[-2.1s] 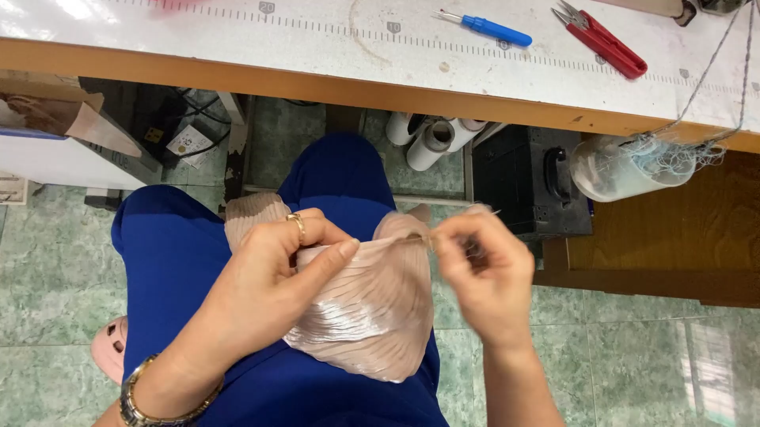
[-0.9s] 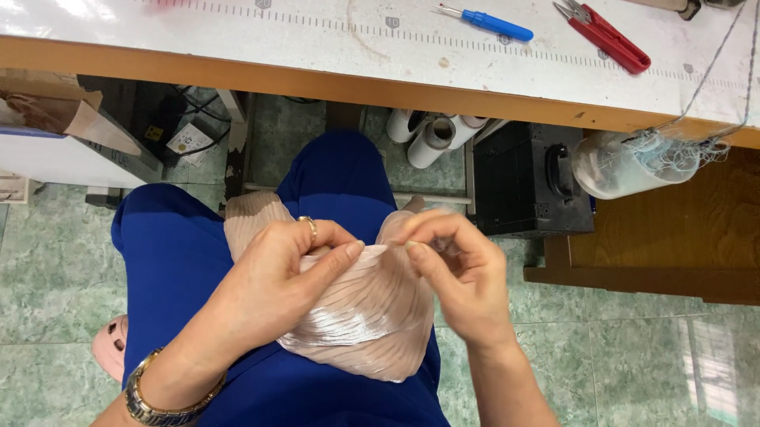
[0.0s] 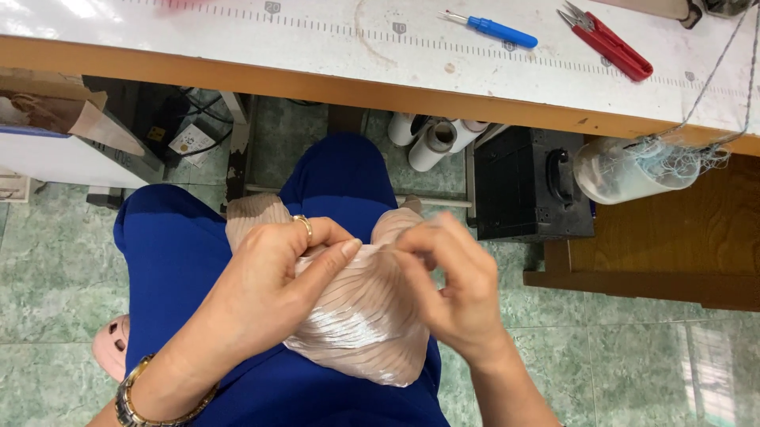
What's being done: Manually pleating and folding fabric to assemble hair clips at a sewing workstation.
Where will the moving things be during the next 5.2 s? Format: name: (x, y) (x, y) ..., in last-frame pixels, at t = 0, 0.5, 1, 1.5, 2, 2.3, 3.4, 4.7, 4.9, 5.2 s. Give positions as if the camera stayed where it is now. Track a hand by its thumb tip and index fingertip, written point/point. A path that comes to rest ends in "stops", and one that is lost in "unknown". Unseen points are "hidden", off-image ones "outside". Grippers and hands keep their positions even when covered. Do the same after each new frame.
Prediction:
pale pink pleated fabric: (360, 311) (365, 311) (363, 307) (359, 309) (364, 299) (369, 298) (363, 301) (361, 298) (362, 303) (361, 309)
tuft of light blue thread: hidden hidden hidden (425, 222) (473, 192) (459, 193) (408, 198) hidden hidden hidden
left hand: (354, 244)/(356, 271) (339, 246)/(346, 266) (368, 268)/(364, 260) (324, 253)/(332, 272) (312, 253)/(311, 271) (329, 256)/(343, 258) (362, 252)/(356, 261) (354, 246)/(360, 270) (363, 257)/(364, 275) (364, 253)/(374, 274)
right hand: (396, 248)/(397, 260) (423, 224)/(424, 231) (397, 240)/(385, 239) (386, 259)/(383, 251) (454, 223)/(452, 232) (412, 237)/(412, 239) (381, 236)/(380, 220) (425, 243)/(417, 253) (448, 235)/(441, 244) (390, 266)/(384, 259)

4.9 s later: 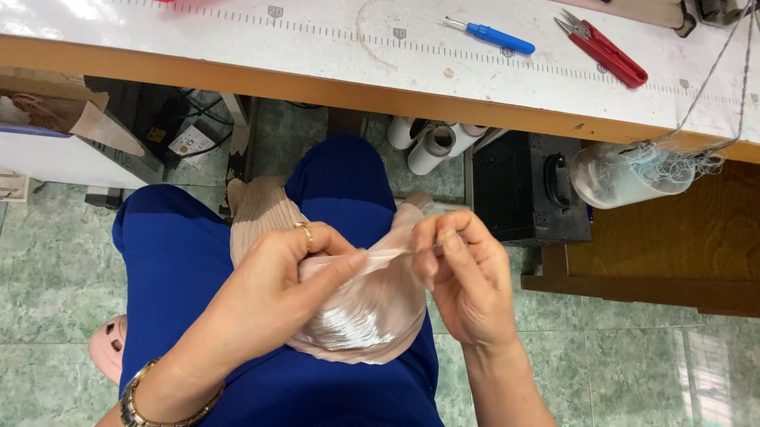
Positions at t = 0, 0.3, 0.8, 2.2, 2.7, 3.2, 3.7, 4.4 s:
pale pink pleated fabric: (360, 302) (359, 308) (355, 305) (352, 305) (359, 291) stops
tuft of light blue thread: hidden hidden hidden (405, 234) (425, 216) (443, 200) (453, 226) (450, 201)
left hand: (361, 257)/(362, 275) (362, 252)/(372, 274) (357, 252)/(369, 272) (324, 263)/(328, 281) (312, 266)/(321, 280) (352, 256)/(360, 243) (332, 240)/(332, 235) (350, 228)/(342, 271)
right hand: (446, 235)/(438, 244) (388, 266)/(381, 258) (389, 263)/(386, 267) (363, 265)/(356, 262) (445, 223)/(438, 239) (406, 237)/(410, 245) (432, 219)/(433, 227) (426, 232)/(413, 231)

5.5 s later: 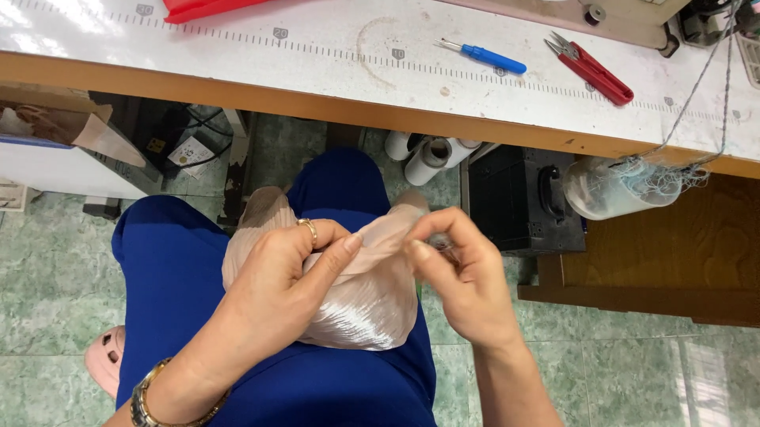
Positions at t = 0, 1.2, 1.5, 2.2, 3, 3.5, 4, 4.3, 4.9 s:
tuft of light blue thread: (442, 243) hidden hidden hidden (447, 207) (442, 214) (437, 221) (444, 238) (480, 210)
left hand: (358, 237)/(339, 283) (360, 250)/(360, 270) (346, 257)/(362, 265) (359, 268)/(343, 285) (361, 258)/(357, 269) (357, 248)/(351, 257) (368, 263)/(379, 268) (373, 256)/(389, 267) (365, 255)/(377, 268)
right hand: (413, 247)/(412, 244) (399, 252)/(398, 255) (403, 259)/(399, 252) (419, 246)/(417, 258) (417, 255)/(422, 259) (451, 219)/(451, 225) (413, 251)/(407, 261) (401, 262)/(399, 257) (462, 241)/(458, 245)

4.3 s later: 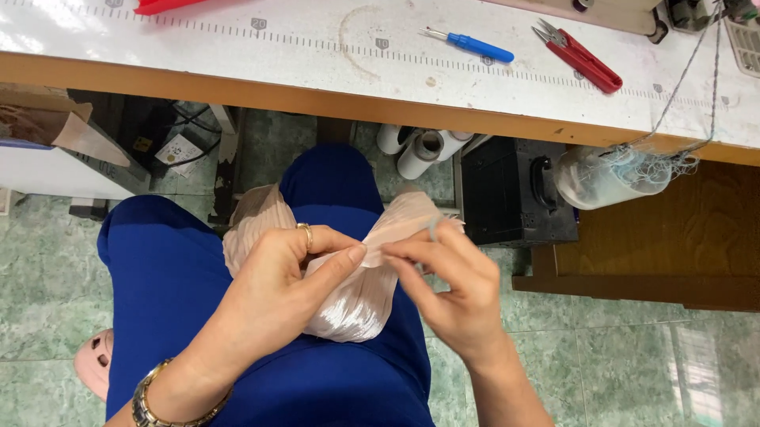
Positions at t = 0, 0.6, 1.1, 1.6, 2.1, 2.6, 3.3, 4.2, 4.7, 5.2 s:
pale pink pleated fabric: (354, 291) (357, 287) (352, 296) (357, 296) (359, 281) (359, 292) (356, 300) (365, 281) (369, 287) (377, 301)
tuft of light blue thread: (432, 229) (468, 200) (474, 197) (480, 195) (486, 193) (462, 223) (427, 267) (511, 191) (449, 222) (459, 227)
left hand: (360, 249)/(377, 261) (352, 249)/(365, 262) (363, 249)/(370, 281) (368, 255)/(374, 267) (355, 245)/(361, 250) (393, 272)/(379, 255) (368, 263)/(356, 281) (358, 252)/(360, 254) (376, 254)/(374, 266) (387, 256)/(396, 269)
right hand: (388, 255)/(387, 250) (451, 232)/(447, 236) (383, 248)/(385, 262) (410, 252)/(408, 258) (476, 229)/(463, 224) (416, 253)/(416, 249) (387, 257)/(384, 262) (492, 214)/(490, 219) (431, 248)/(425, 262) (424, 260)/(420, 253)

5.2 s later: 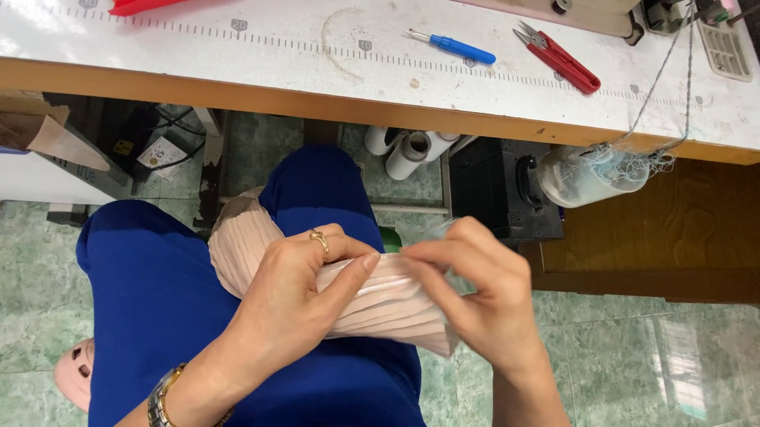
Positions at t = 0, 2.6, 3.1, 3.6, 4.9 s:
pale pink pleated fabric: (362, 302) hidden hidden (350, 284) (356, 283)
right hand: (409, 261)/(404, 254) (634, 159)/(636, 147) (641, 163)/(612, 151) (657, 141)/(645, 140) (723, 136)/(689, 152)

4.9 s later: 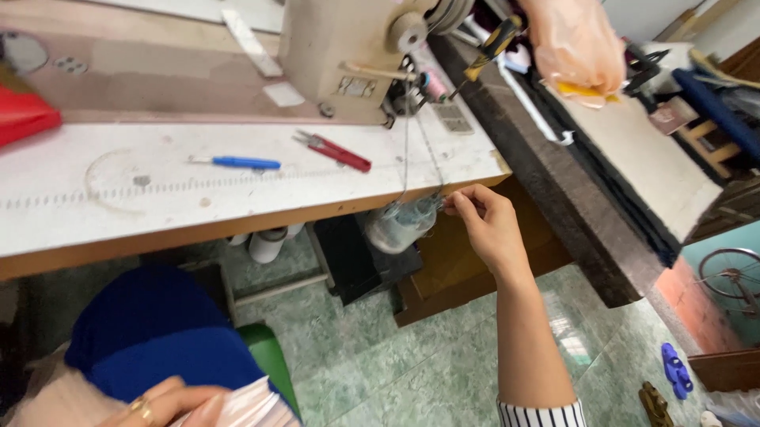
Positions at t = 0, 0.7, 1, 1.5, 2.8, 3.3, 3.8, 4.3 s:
pale pink pleated fabric: (232, 409) outside outside outside (194, 417) (217, 373) outside outside
left hand: (215, 401)/(227, 401) (216, 385)/(235, 389) (213, 374)/(232, 383) (204, 379)/(230, 392) (241, 401)/(233, 360) outside outside (162, 417)/(175, 409)
right hand: (455, 194)/(445, 207) (339, 304)/(325, 299) (293, 342)/(285, 345) (281, 357)/(271, 351) (262, 358)/(260, 361) (405, 252)/(407, 251) (202, 358)/(211, 365) (179, 395)/(189, 402)

